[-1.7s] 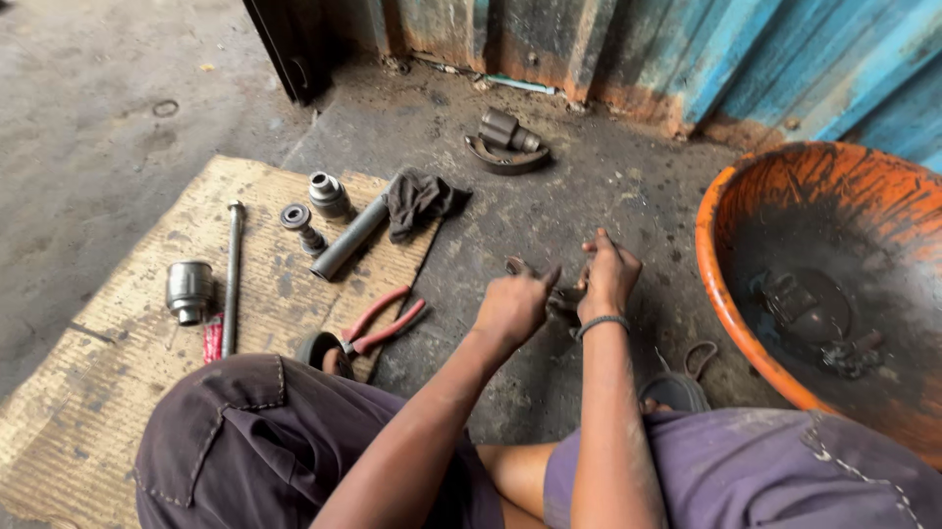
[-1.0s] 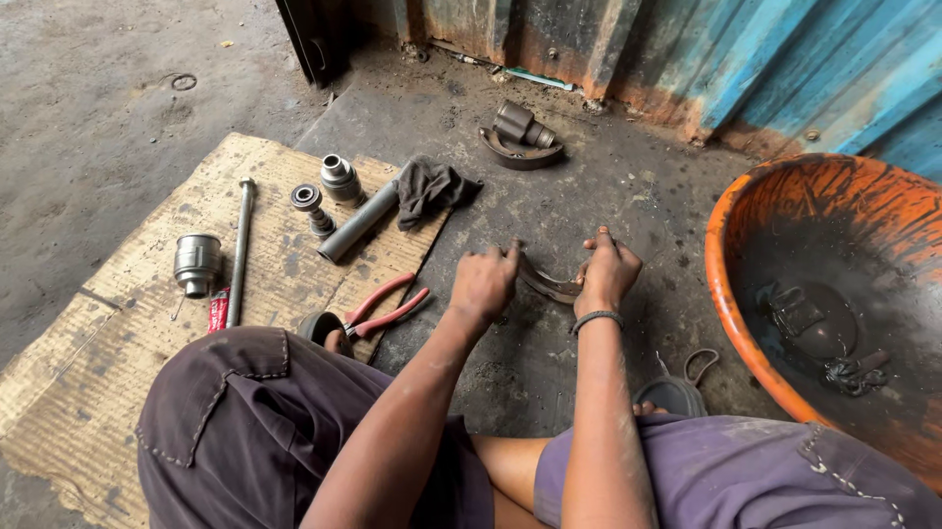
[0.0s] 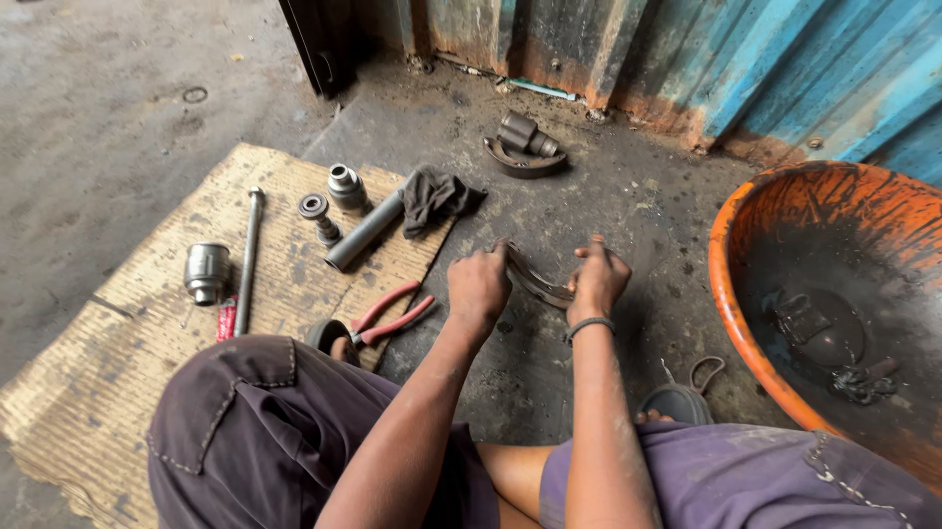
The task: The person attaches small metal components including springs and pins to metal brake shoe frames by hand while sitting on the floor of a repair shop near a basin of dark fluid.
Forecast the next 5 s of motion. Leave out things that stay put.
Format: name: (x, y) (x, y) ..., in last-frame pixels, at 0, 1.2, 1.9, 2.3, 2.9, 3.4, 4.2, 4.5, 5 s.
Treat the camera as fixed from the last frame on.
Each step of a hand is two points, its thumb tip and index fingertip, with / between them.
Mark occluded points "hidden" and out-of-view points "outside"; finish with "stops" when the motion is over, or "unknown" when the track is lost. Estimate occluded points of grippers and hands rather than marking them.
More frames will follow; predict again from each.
small dark piece of sandpaper: hidden (529, 259) (525, 284) (527, 282) (531, 279) (512, 263) (513, 272) hidden hidden
left hand: (498, 263)/(506, 246) (519, 298)/(528, 272) (520, 301)/(534, 274) (523, 299)/(530, 276) (530, 291)/(540, 271) (504, 296)/(515, 256) (517, 306)/(522, 267) (525, 316)/(531, 281) (526, 315)/(524, 298)
right hand: (598, 235)/(583, 252) (629, 246)/(590, 259) (612, 248)/(592, 261) stops

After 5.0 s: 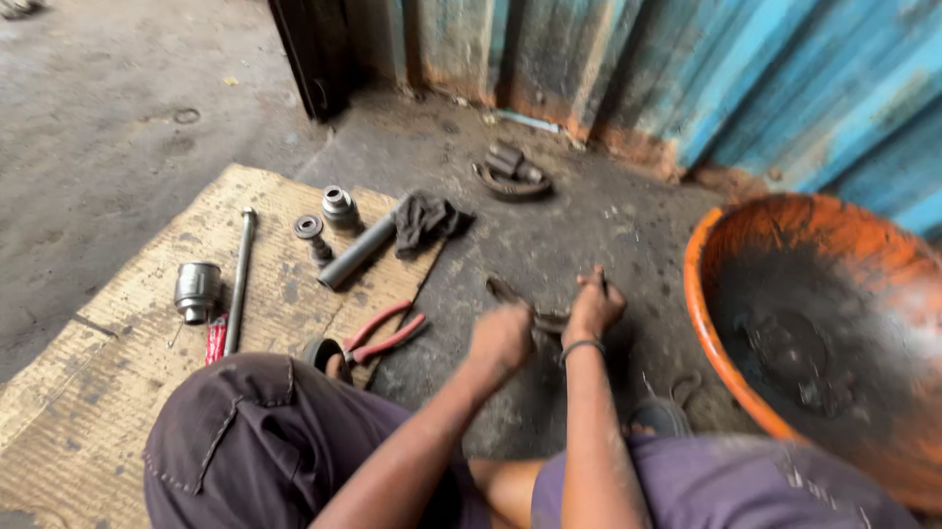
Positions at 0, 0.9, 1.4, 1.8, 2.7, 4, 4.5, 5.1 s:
curved metal brake shoe: (537, 316) (523, 276) (553, 287) (538, 265) (530, 288) (535, 282) (534, 292) (540, 292)
small dark piece of sandpaper: hidden (466, 252) (509, 273) (522, 240) (503, 262) hidden hidden hidden
left hand: (521, 334)/(519, 317) (476, 253)/(477, 250) (503, 272)/(505, 272) (526, 247)/(522, 241) (500, 266)/(509, 252) (484, 296)/(486, 280) (490, 294)/(492, 263) (496, 296)/(500, 268)
right hand: (599, 267)/(579, 282) (539, 312)/(566, 284) (567, 268)/(590, 292) (544, 302)/(564, 291) (547, 314)/(561, 295) (553, 303)/(568, 297) (550, 304)/(563, 287) (552, 303)/(570, 267)

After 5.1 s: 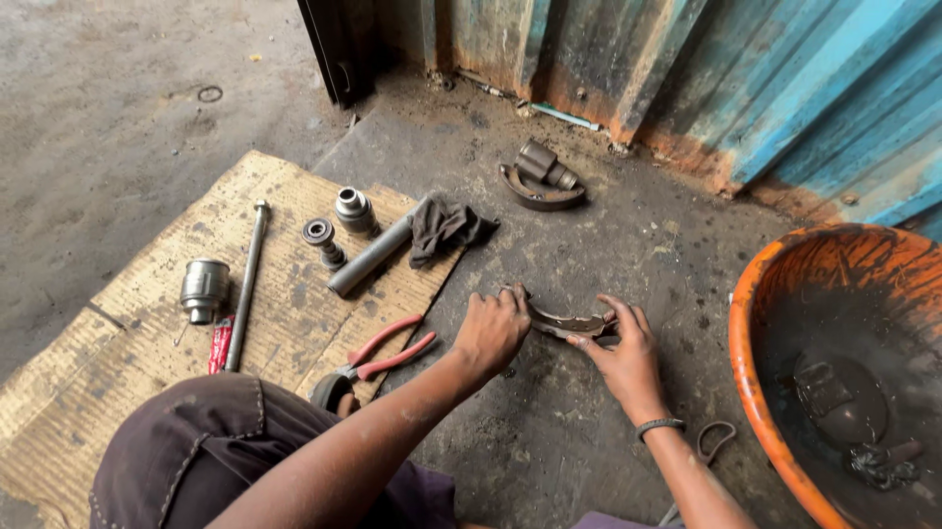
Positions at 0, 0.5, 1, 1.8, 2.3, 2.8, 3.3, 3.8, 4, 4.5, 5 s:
curved metal brake shoe: (561, 325) (554, 320) (550, 317) (549, 319) (548, 320) (548, 323) (546, 322) (544, 321) (542, 319) (548, 322) (555, 324)
small dark piece of sandpaper: hidden hidden (514, 301) (518, 300) (534, 313) (528, 310) (517, 295) (505, 279) (501, 272) (504, 271) (515, 290)
left hand: (510, 322)/(517, 289) (504, 313)/(526, 267) (498, 328)/(518, 289) (507, 319)/(513, 302) (518, 347)/(530, 298) (512, 334)/(524, 308) (504, 322)/(515, 309) (486, 307)/(496, 297) (494, 300)/(498, 281) (488, 312)/(497, 277) (496, 320)/(510, 277)
right hand: (574, 339)/(599, 298) (575, 331)/(592, 309) (568, 331)/(592, 306) (560, 341)/(586, 316) stops

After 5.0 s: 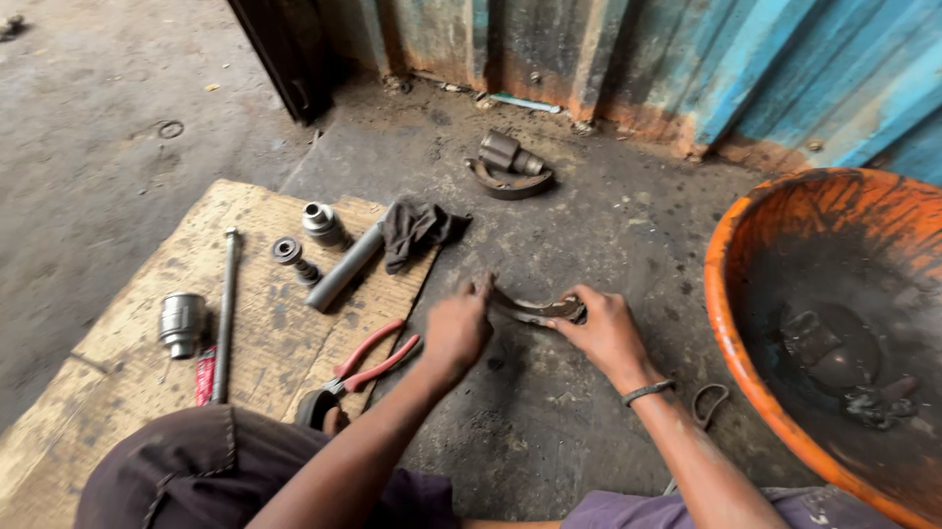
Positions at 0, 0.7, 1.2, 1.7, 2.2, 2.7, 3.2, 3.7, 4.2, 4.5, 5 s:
curved metal brake shoe: (530, 312) (519, 314) (523, 321) (542, 326) (541, 322) (533, 322) (530, 319) (541, 331) (538, 333) (536, 330) (540, 326)
small dark piece of sandpaper: (487, 284) hidden hidden hidden hidden hidden (483, 290) (497, 303) (496, 296) (487, 291) (477, 284)
left hand: (473, 316)/(480, 271) (472, 321)/(475, 276) (470, 332)/(477, 284) (480, 338)/(485, 287) (473, 312)/(467, 285) (470, 319)/(470, 297) (480, 333)/(478, 293) (489, 333)/(491, 294) (488, 327)/(486, 298) (489, 320)/(487, 298) (481, 311)/(489, 273)
right hand: (552, 319)/(564, 300) (542, 323)/(555, 294) (555, 330)/(561, 308) (579, 335)/(580, 317) (571, 337)/(585, 321) (570, 327)/(582, 319) (565, 320)/(580, 316) (572, 335)/(591, 332) stops

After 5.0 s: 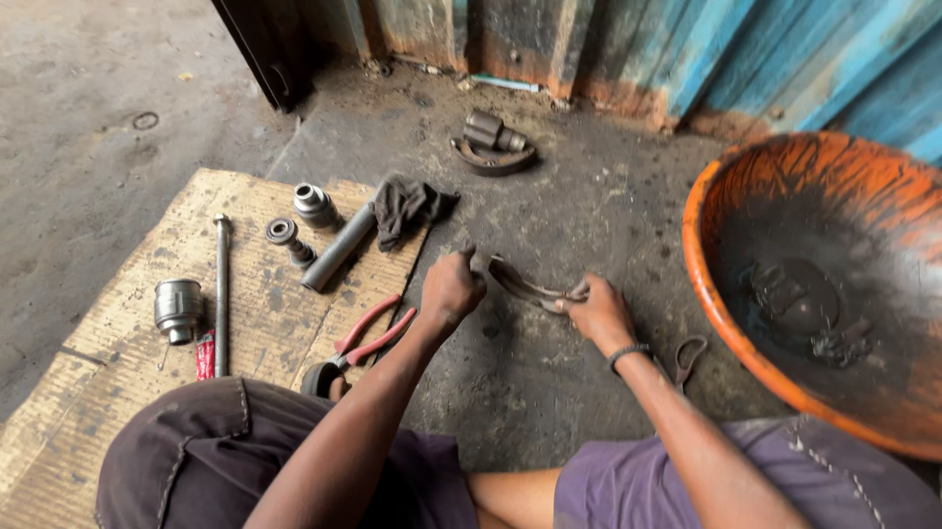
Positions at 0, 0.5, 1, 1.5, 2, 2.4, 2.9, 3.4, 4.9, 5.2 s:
small dark piece of sandpaper: (469, 254) (490, 266) (500, 256) (519, 311) (526, 292) (530, 276) (528, 272) (526, 274) (537, 284) (522, 273)
left hand: (475, 279)/(480, 243) (491, 284)/(494, 267) (492, 275)/(508, 247) (517, 324)/(523, 299) (518, 322)/(520, 312) (521, 316)/(526, 297) (516, 302)/(522, 282) (514, 306)/(527, 271) (528, 302)/(540, 281) (509, 299)/(523, 264)

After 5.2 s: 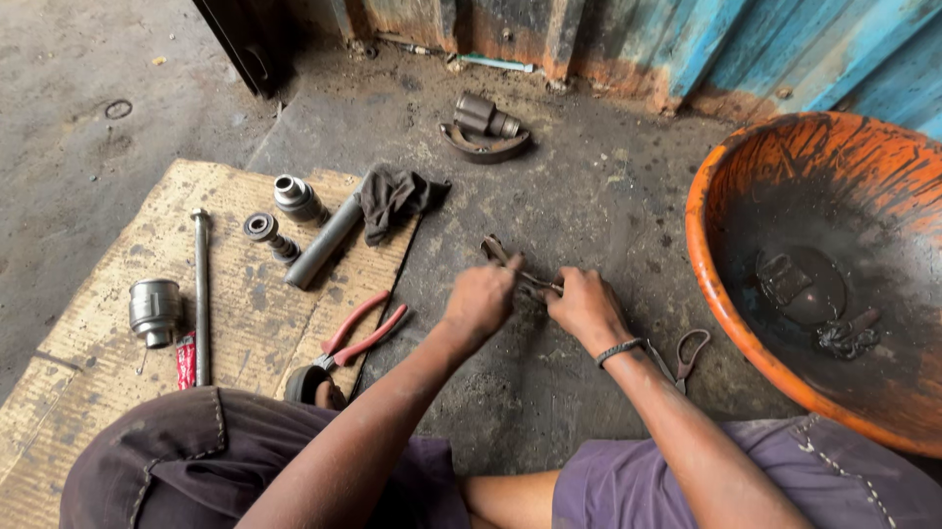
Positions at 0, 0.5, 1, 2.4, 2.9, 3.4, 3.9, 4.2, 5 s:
small dark piece of sandpaper: (515, 264) (518, 266) (532, 276) (476, 247) (514, 265) (463, 228) (516, 266) (506, 253) (481, 236)
left hand: (502, 291)/(516, 255) (506, 294)/(520, 256) (521, 297)/(537, 280) (471, 272)/(474, 245) (502, 297)/(506, 285) (462, 263)/(466, 224) (508, 299)/(514, 255) (499, 279)/(504, 244) (473, 262)/(475, 250)

